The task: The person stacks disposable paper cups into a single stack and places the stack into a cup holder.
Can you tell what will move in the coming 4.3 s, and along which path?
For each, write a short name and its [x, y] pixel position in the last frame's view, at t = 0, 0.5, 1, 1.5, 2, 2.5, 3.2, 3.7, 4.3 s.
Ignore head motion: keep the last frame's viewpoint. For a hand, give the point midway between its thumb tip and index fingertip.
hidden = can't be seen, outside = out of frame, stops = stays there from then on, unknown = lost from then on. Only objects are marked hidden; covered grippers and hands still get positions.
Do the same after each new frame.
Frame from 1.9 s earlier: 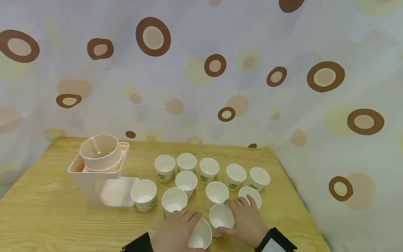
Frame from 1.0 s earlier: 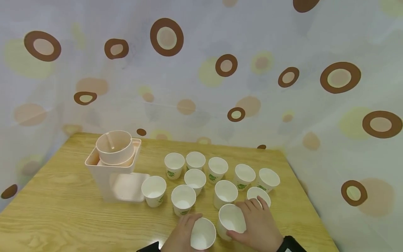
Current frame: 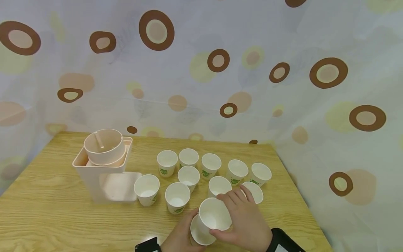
white paper cup: [199, 233] [197, 230] [196, 232] [197, 233] [201, 234] [202, 234] [204, 233] [204, 232] [207, 227]
white paper cup: [215, 215] [213, 220] [212, 222] [209, 224] [207, 227] [206, 227] [206, 228] [206, 227] [208, 224]
right hand: [218, 212] [216, 215] [215, 218] [213, 220] [211, 225] [211, 224] [210, 226] [209, 225] [243, 187]

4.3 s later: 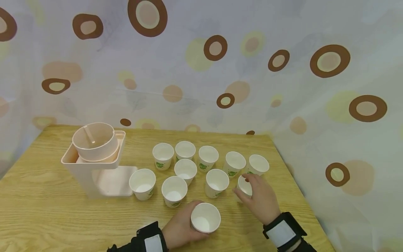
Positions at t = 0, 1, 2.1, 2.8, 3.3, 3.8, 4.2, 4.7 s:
white paper cup: [205, 221] [206, 219] [206, 219] [206, 219] [206, 219] [201, 218] [198, 221] [196, 222]
white paper cup: [206, 218] [206, 216] [207, 215] [206, 215] [206, 215] [202, 216] [198, 219] [196, 220]
white paper cup: [244, 188] [244, 190] [238, 197] [233, 199] [231, 199] [220, 201] [213, 205] [208, 210]
right hand: [240, 181] [247, 184] [239, 190] [234, 192] [231, 193] [221, 196] [215, 199] [210, 205]

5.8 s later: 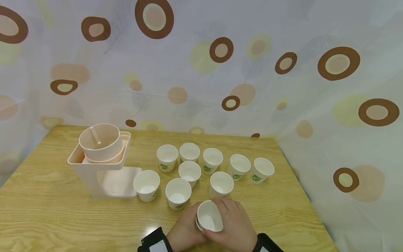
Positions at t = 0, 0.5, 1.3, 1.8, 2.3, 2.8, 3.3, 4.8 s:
white paper cup: [200, 226] [199, 226] [201, 226] [210, 224] [211, 220] [211, 218] [213, 216] [216, 212]
white paper cup: [200, 224] [199, 224] [201, 224] [210, 222] [211, 218] [212, 216] [214, 214] [217, 210]
white paper cup: [210, 216] [209, 217] [209, 218] [212, 217] [212, 213] [213, 212] [214, 210] [218, 206]
white paper cup: [221, 185] [221, 185] [221, 185] [221, 185] [220, 184] [227, 187] [235, 187] [239, 187]
left hand: [218, 217] [217, 218] [215, 217] [217, 216] [217, 212] [218, 211] [220, 209] [222, 205]
right hand: [212, 211] [211, 213] [210, 213] [225, 183] [224, 180] [229, 182] [237, 182] [243, 181]

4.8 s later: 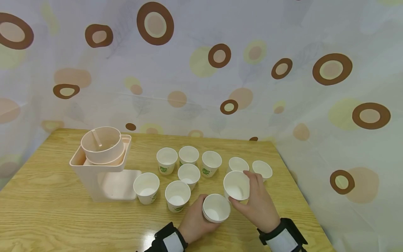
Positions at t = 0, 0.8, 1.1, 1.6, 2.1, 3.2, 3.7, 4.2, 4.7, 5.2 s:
white paper cup: [217, 208] [213, 207] [209, 208] [207, 209] [208, 208] [209, 209] [210, 210] [216, 208] stops
white paper cup: [236, 186] [229, 189] [225, 194] [221, 199] [220, 201] [217, 203] stops
right hand: [241, 183] [233, 186] [228, 190] [225, 195] [224, 198] [220, 200] [219, 202] [233, 179] [239, 160] [238, 163]

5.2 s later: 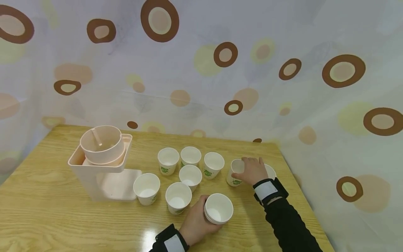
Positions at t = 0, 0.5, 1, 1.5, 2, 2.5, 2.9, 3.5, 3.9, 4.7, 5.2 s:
white paper cup: [236, 172] [238, 177] [241, 179] [233, 187] [226, 195] [222, 199] [220, 199] [219, 200] stops
right hand: [241, 165] [242, 170] [242, 172] [233, 179] [228, 186] [224, 191] [222, 192] [220, 195] [219, 196] [220, 197] [256, 165]

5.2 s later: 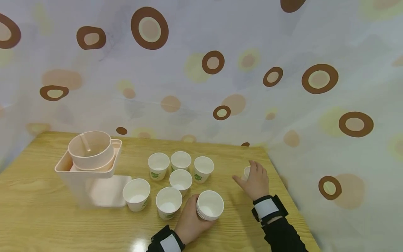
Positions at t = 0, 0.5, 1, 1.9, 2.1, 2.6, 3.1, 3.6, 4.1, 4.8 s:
white paper cup: [247, 173] [250, 178] [248, 183] [246, 187] [241, 189] [226, 192] [216, 193] [214, 194] [213, 196] [213, 198]
right hand: [244, 167] [255, 171] [252, 173] [241, 173] [236, 174] [224, 179] [216, 185] [214, 186] [213, 190] [211, 194]

